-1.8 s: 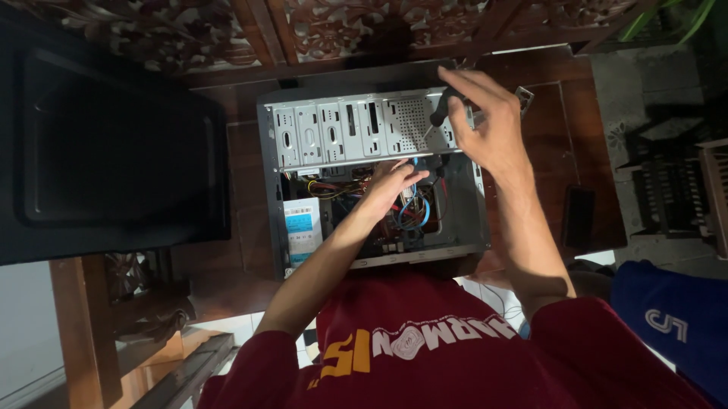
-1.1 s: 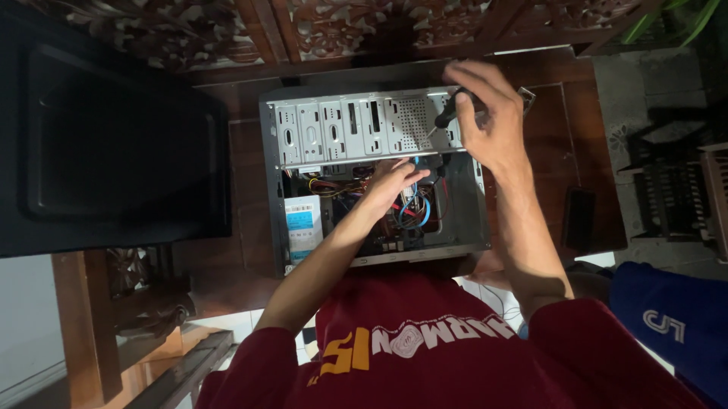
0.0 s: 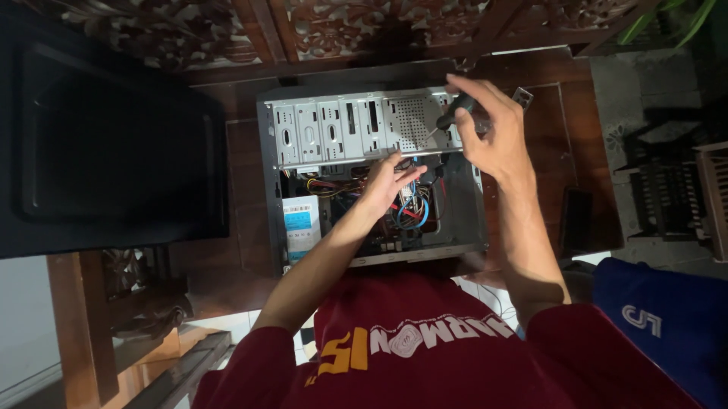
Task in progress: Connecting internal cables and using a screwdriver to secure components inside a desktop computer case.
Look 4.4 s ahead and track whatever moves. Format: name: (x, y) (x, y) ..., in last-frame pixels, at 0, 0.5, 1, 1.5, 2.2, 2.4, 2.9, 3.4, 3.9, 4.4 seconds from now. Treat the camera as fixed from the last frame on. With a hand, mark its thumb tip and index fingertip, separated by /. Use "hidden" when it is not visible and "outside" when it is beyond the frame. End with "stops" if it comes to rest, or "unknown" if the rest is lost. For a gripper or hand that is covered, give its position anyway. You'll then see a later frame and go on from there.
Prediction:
screwdriver with black and green handle: (448, 118) (461, 119) (472, 93) (463, 92) (449, 86) (442, 83) (435, 76) (434, 78) (442, 73) (449, 71)
right hand: (451, 106)/(447, 79) (469, 117)/(483, 93) (485, 87)/(507, 74) (471, 84)/(490, 71) (439, 85)/(467, 50) (440, 72)/(438, 57) (424, 61)/(426, 28) (418, 60)/(420, 36) (437, 47)/(437, 20) (445, 55)/(450, 23)

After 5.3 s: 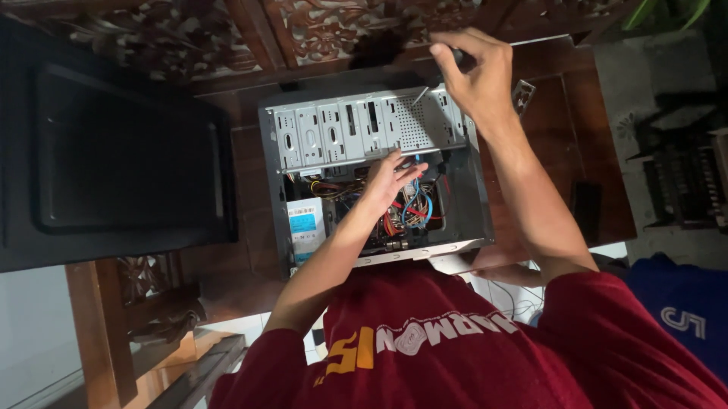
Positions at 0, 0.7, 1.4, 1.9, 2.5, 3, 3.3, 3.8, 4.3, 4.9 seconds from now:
screwdriver with black and green handle: (442, 75) (446, 74) (444, 73) (443, 74) (444, 74) (449, 78) (458, 86) (503, 105) stops
right hand: (431, 44)/(432, 30) (435, 47)/(438, 29) (431, 42)/(434, 30) (437, 41)/(429, 40) (446, 56)/(443, 27) (436, 75)/(451, 33) (460, 79)/(472, 70) (512, 93)/(528, 87) stops

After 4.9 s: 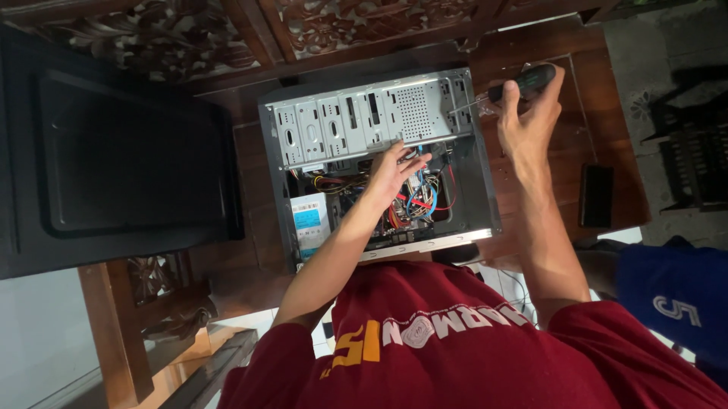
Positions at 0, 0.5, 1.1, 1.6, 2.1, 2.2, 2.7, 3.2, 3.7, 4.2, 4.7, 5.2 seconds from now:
screwdriver with black and green handle: (502, 92) (501, 90) (496, 92) (472, 81) (477, 82) (478, 83) (482, 82) (480, 81) (484, 78) stops
right hand: (509, 80)/(526, 75) (509, 79)/(527, 74) (498, 81)/(519, 70) (480, 64)/(475, 36) (475, 61)/(479, 30) (478, 61)/(482, 43) (488, 61)/(482, 28) (488, 67)/(485, 22) (478, 50)/(491, 19) (495, 61)/(494, 19) (485, 60)/(502, 28) (493, 56)/(490, 32)

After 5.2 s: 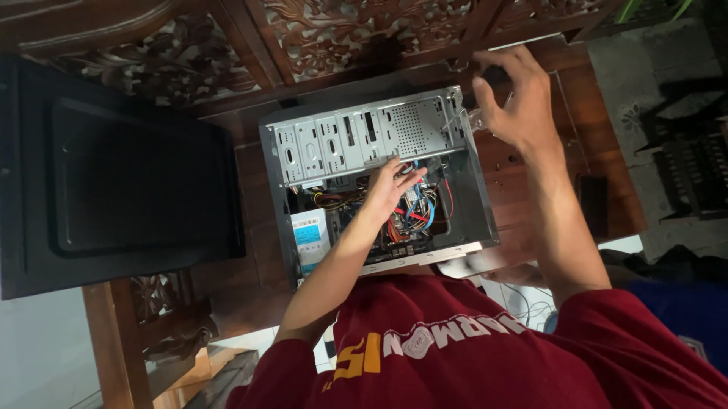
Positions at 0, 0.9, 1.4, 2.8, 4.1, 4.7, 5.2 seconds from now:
screwdriver with black and green handle: (474, 99) (474, 96) (483, 78) (465, 77) (469, 70) stops
right hand: (478, 79)/(475, 57) (467, 83)/(478, 53) (487, 63)/(508, 41) (456, 73)/(466, 44) (462, 46)/(474, 15) (472, 38)/(464, 14) (464, 46)/(474, 28)

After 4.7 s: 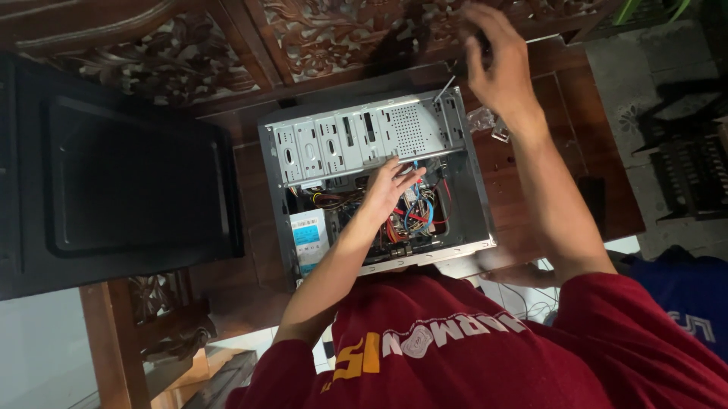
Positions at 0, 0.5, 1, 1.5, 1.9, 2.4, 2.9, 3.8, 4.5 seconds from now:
screwdriver with black and green handle: (463, 66) (466, 68) (470, 83) (475, 77) (478, 75) (487, 98) (487, 105) (405, 115) (341, 140)
left hand: (399, 158)/(405, 154) (398, 157)/(396, 154) (395, 160)/(397, 154) (394, 161)/(397, 157) (389, 167)/(392, 166) (329, 198)/(321, 178) (282, 200)/(269, 182) (309, 197)/(279, 172) (304, 196)/(279, 169)
right hand: (471, 35)/(463, 11) (463, 43)/(473, 25) (468, 55)/(464, 46) (479, 73)/(487, 31) (481, 66)/(491, 55) (480, 83)/(508, 88) (499, 98)/(511, 89) (411, 115)/(420, 102) (341, 134)/(356, 117)

